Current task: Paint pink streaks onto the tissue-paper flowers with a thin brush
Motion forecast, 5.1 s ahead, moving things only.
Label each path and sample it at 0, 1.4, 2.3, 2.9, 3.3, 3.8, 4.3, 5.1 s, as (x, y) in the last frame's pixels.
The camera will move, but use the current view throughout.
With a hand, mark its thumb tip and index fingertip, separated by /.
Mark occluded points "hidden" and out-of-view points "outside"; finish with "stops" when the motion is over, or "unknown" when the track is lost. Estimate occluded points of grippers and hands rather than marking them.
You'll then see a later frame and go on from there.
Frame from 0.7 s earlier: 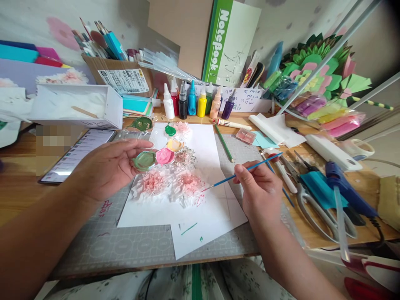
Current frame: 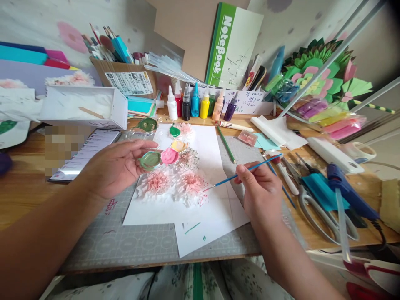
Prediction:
clear plastic paint palette with green, pink and yellow paint: (159, 142) (158, 143) (159, 142) (159, 143) (160, 143) (159, 144) (158, 143) (163, 151)
left hand: (146, 143)/(153, 144) (144, 144)/(153, 145) (146, 144)/(152, 144) (146, 145)/(153, 146) (146, 144)/(154, 145) (146, 143)/(154, 146) (145, 144)/(153, 145) (152, 148)/(158, 155)
right hand: (237, 166)/(238, 176) (243, 162)/(242, 174) (237, 161)/(239, 177) (236, 160)/(238, 177) (237, 160)/(237, 176) (237, 163)/(236, 176) (235, 164)/(236, 177) (254, 169)/(248, 174)

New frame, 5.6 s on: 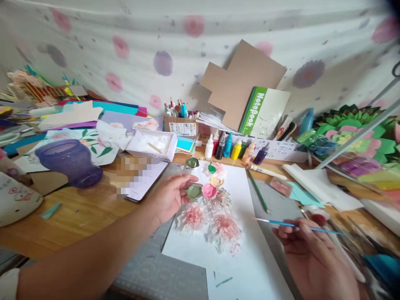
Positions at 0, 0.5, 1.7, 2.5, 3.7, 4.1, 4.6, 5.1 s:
thin blue paintbrush: (299, 226) (303, 233) (279, 226) (281, 230) (281, 232) (278, 232) (277, 230) (281, 230)
right hand: (301, 223)/(298, 223) (308, 225)/(301, 233) (275, 215)/(275, 226) (277, 221)/(276, 229) (279, 223)/(279, 229) (272, 224)/(273, 230) (274, 221)/(275, 228) (281, 220)/(282, 229)

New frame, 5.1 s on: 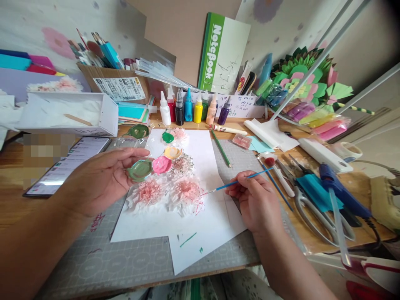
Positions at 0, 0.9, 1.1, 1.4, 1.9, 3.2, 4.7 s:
thin blue paintbrush: (238, 182) (233, 181) (238, 181) (234, 179) (234, 184) (225, 159) (233, 174)
clear plastic paint palette with green, pink and yellow paint: (151, 149) (151, 149) (150, 150) (149, 148) (149, 149) (160, 162) (157, 155)
left hand: (135, 153)/(145, 151) (137, 151)/(145, 152) (137, 150)/(145, 152) (137, 149)/(145, 151) (135, 149)/(143, 151) (146, 159)/(155, 164) (144, 153)/(153, 157)
right hand: (237, 174)/(238, 181) (231, 175)/(233, 181) (234, 175)/(236, 181) (233, 176)/(235, 180) (227, 179)/(231, 182) (209, 161)/(211, 168) (215, 178)/(216, 186)

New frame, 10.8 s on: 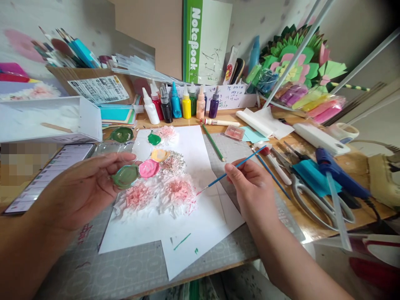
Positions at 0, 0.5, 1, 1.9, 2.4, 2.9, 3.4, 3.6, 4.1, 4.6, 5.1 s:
thin blue paintbrush: (231, 170) (236, 170) (233, 169) (240, 168) (244, 171) (240, 168) (248, 178) (238, 182) (236, 190) (227, 216) (214, 201)
clear plastic paint palette with green, pink and yellow paint: (136, 153) (136, 153) hidden hidden (136, 154) (137, 153) (135, 154) (135, 153) (133, 152) (140, 159) (138, 163)
right hand: (225, 165)/(227, 174) (232, 161)/(234, 172) (232, 160)/(234, 171) (228, 167)/(228, 175) (230, 171)/(232, 180) (230, 167)/(230, 176) (231, 175)/(230, 185) (228, 180)/(226, 189) (224, 184)/(223, 196) (205, 200)/(189, 202) (182, 194)/(165, 200)

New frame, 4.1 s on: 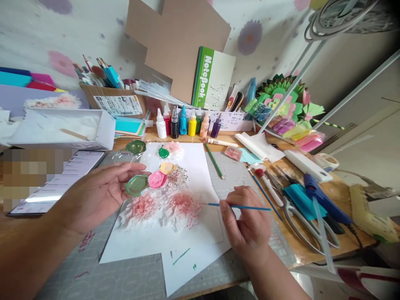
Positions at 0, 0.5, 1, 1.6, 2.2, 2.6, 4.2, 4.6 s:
thin blue paintbrush: (236, 206) (232, 225) (222, 212) (230, 187) (249, 207) stops
clear plastic paint palette with green, pink and yellow paint: (146, 164) (154, 171) (154, 175) (156, 175) (148, 165) stops
left hand: (132, 168)/(142, 165) (143, 171)/(149, 173) (146, 171)/(152, 178) (146, 173)/(151, 178) (137, 167)/(143, 166) (136, 169)/(142, 167) (130, 167)/(142, 164) (136, 169)/(144, 167)
right hand: (226, 200)/(225, 211) (213, 212)/(203, 211) (195, 205)/(184, 209) (228, 181)/(228, 186) (236, 205)/(233, 208) (236, 205)/(233, 209) (237, 202)/(235, 209) (236, 204)/(235, 213)

